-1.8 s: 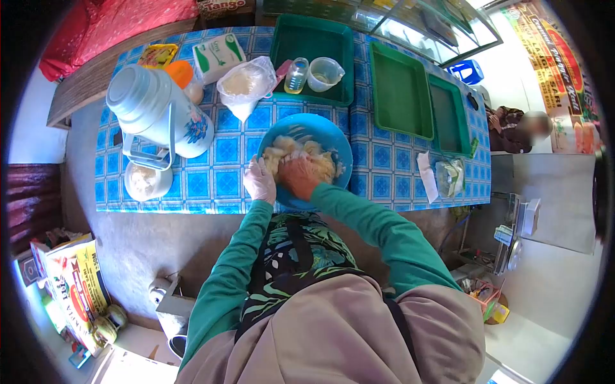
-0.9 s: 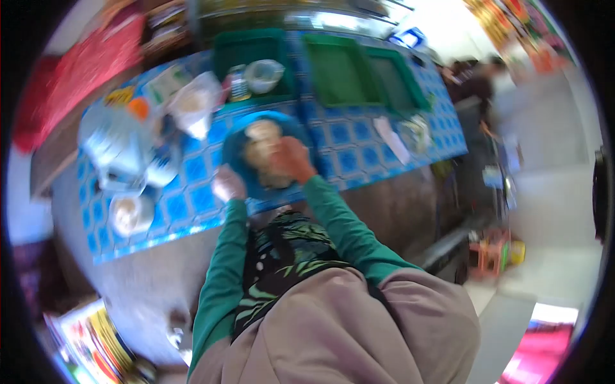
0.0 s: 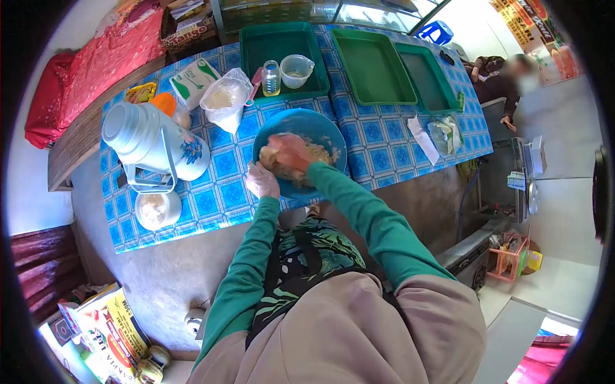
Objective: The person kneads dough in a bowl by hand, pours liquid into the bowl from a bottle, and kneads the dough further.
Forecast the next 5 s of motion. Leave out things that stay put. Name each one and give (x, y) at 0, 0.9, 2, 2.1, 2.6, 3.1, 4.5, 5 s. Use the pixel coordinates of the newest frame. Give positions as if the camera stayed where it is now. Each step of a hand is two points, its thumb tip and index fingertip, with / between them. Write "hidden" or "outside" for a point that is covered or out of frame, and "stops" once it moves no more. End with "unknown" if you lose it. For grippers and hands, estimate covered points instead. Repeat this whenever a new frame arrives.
pale lump of dough: (294, 161) (293, 150) (289, 171) (289, 171) (289, 171) (286, 147) (290, 153) (293, 155)
right hand: (273, 155)/(274, 147) (296, 124)/(297, 119) (328, 128)/(274, 95) (389, 51)/outside (335, 91)/(328, 78) (300, 166)/(297, 161) (305, 177)/(302, 163) (323, 177)/(316, 171)

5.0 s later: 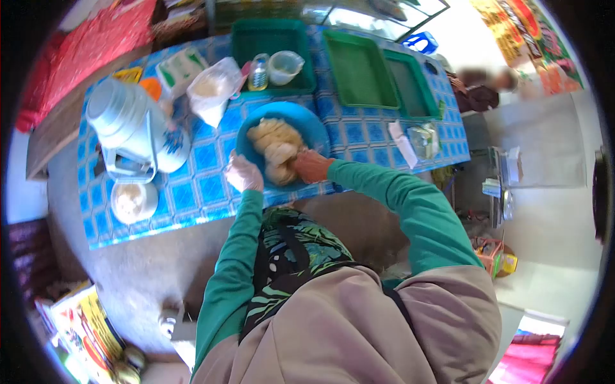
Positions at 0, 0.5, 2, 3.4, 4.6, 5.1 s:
pale lump of dough: (277, 150) (276, 149) (287, 146) (295, 147) (283, 142) (280, 144)
right hand: (305, 174)/(298, 168) (301, 156)/(299, 154) (267, 171)/(265, 164) (320, 161)/(319, 161) (291, 175)/(280, 156) (258, 161)/(264, 157)

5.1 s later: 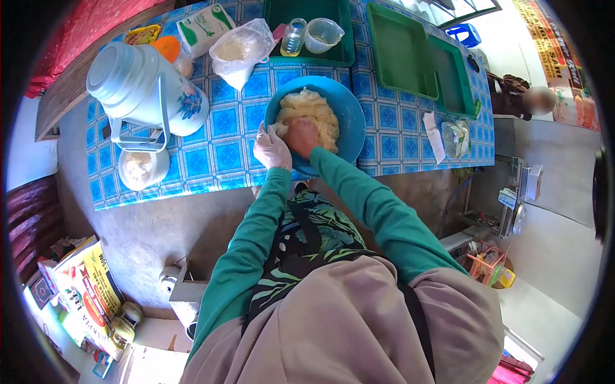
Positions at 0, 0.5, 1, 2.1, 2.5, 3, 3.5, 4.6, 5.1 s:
pale lump of dough: (308, 119) (324, 110) (309, 126) (305, 122) (322, 125) (304, 121) (310, 132) stops
right hand: (283, 134)/(289, 129) (353, 116)/(342, 99) (316, 151)/(317, 134) (287, 138)/(286, 130) (358, 150)/(348, 124) (298, 126)/(298, 116) (336, 144)/(330, 120) (350, 126)/(337, 122) (331, 130)/(326, 118)

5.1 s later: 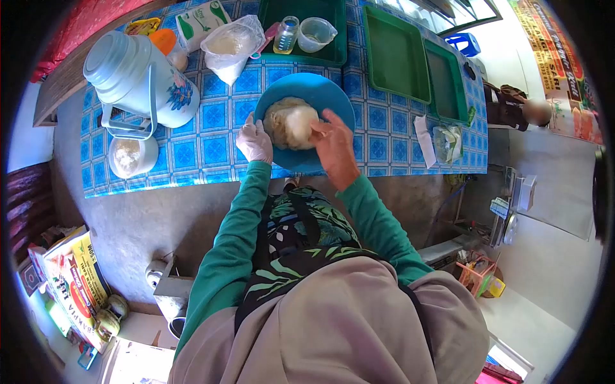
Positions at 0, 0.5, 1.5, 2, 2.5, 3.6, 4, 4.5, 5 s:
pale lump of dough: (292, 123) (294, 118) (304, 112) (295, 119) (292, 122) (293, 122) (293, 122) (294, 112) (297, 113)
right hand: (314, 125)/(311, 114) (289, 139)/(286, 126) (301, 133)/(306, 121) (309, 142)/(308, 126) (296, 128)/(298, 109) (234, 28)/(233, 31) (275, 43)/(275, 48) (295, 134)/(282, 117) (294, 127)/(287, 119)

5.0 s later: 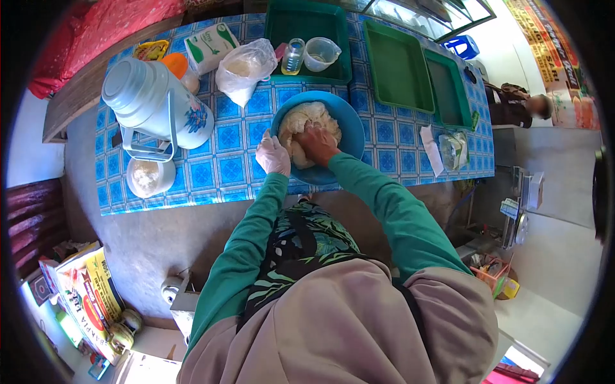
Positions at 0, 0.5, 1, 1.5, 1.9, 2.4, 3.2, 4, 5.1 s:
right hand: (306, 146)/(299, 139) (320, 141)/(320, 134) (290, 138)/(294, 131) (309, 126)/(310, 120) (319, 148)/(320, 144) (329, 137)/(323, 126) (309, 152)/(309, 148) (287, 132)/(284, 121) (318, 119)/(312, 104)

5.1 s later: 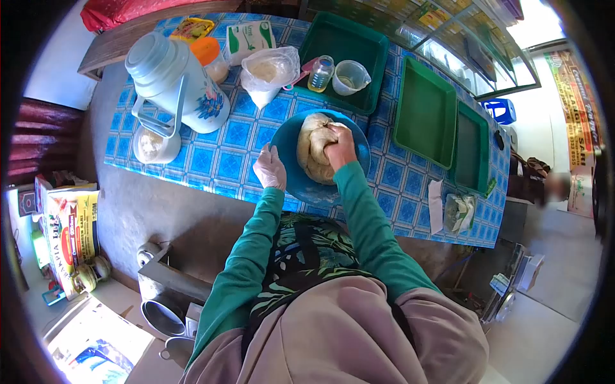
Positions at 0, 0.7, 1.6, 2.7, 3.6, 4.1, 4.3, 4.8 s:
pale lump of dough: (318, 147) (313, 149) (324, 167) (312, 151) (315, 156) (307, 160) (307, 158) (310, 148)
right hand: (325, 143)/(323, 126) (308, 155)/(301, 140) (339, 177)/(335, 164) (288, 165)/(287, 156) (325, 170)/(315, 146) (310, 153)/(312, 150) (322, 163)/(317, 150) (297, 160)/(293, 149)

